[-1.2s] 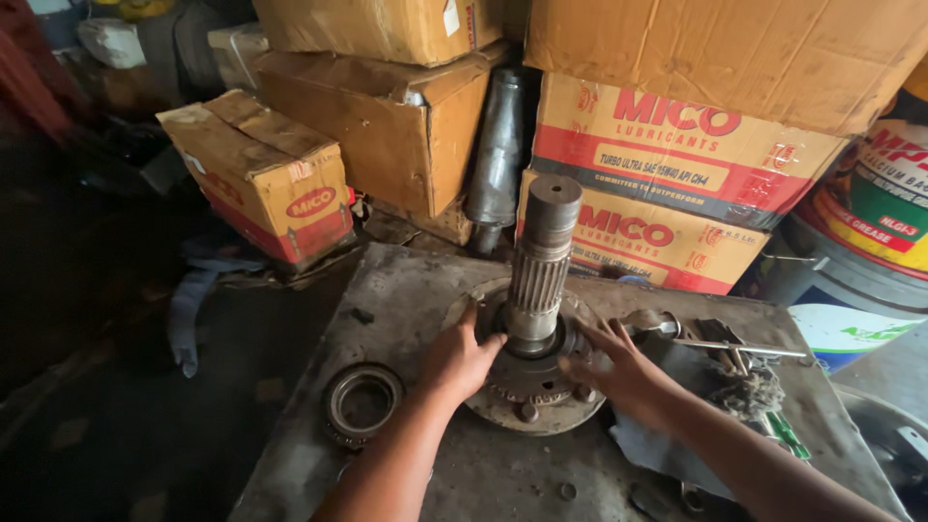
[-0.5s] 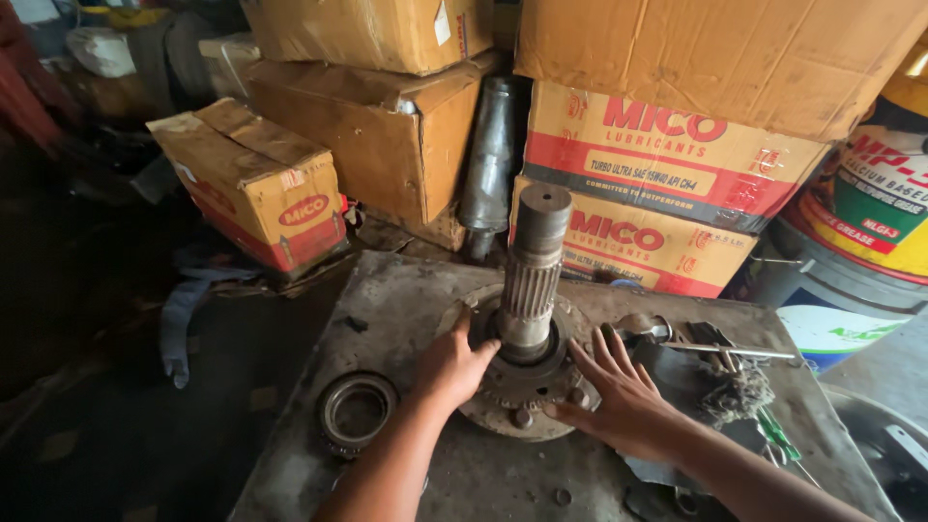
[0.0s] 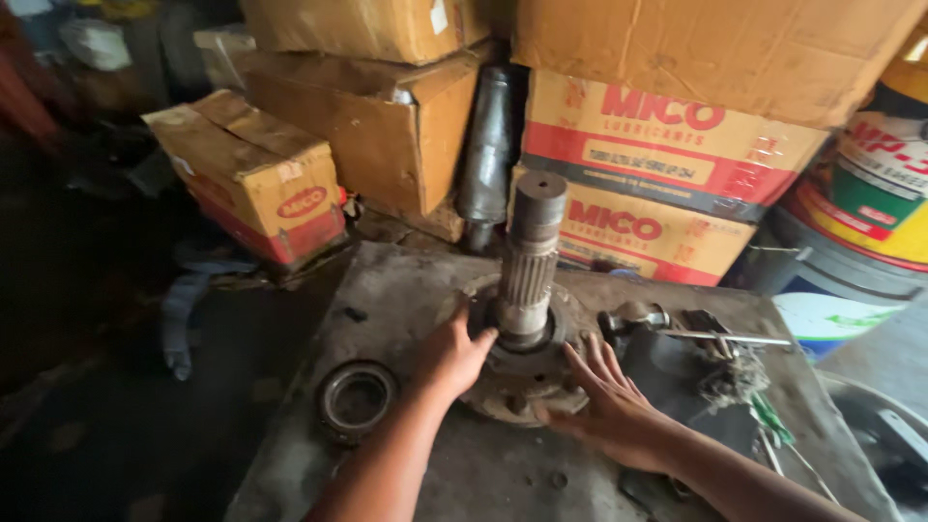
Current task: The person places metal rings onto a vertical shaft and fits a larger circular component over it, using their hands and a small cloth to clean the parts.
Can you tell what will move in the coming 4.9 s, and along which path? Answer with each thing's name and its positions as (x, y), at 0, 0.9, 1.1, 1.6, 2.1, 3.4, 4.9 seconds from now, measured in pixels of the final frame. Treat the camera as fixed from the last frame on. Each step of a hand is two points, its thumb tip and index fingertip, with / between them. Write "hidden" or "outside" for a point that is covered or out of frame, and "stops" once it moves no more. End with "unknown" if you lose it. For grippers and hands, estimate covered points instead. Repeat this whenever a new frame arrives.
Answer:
right hand: (544, 417)/(568, 342) (533, 374)/(573, 326) (527, 378)/(568, 325) (531, 382)/(565, 333) (541, 369)/(567, 323) (540, 378)/(568, 311) (565, 341)/(559, 328)

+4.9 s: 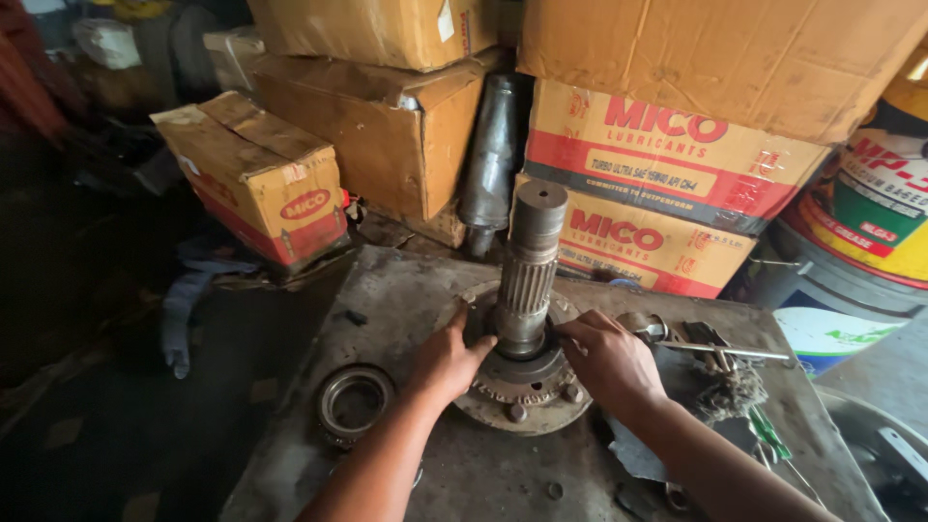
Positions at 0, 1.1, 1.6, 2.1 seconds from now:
left hand: (495, 341)/(460, 300) (496, 340)/(464, 299) (496, 330)/(464, 289) (529, 373)/(483, 294)
right hand: (566, 345)/(560, 332) (567, 400)/(563, 331) (565, 386)/(564, 319) (555, 382)/(552, 331)

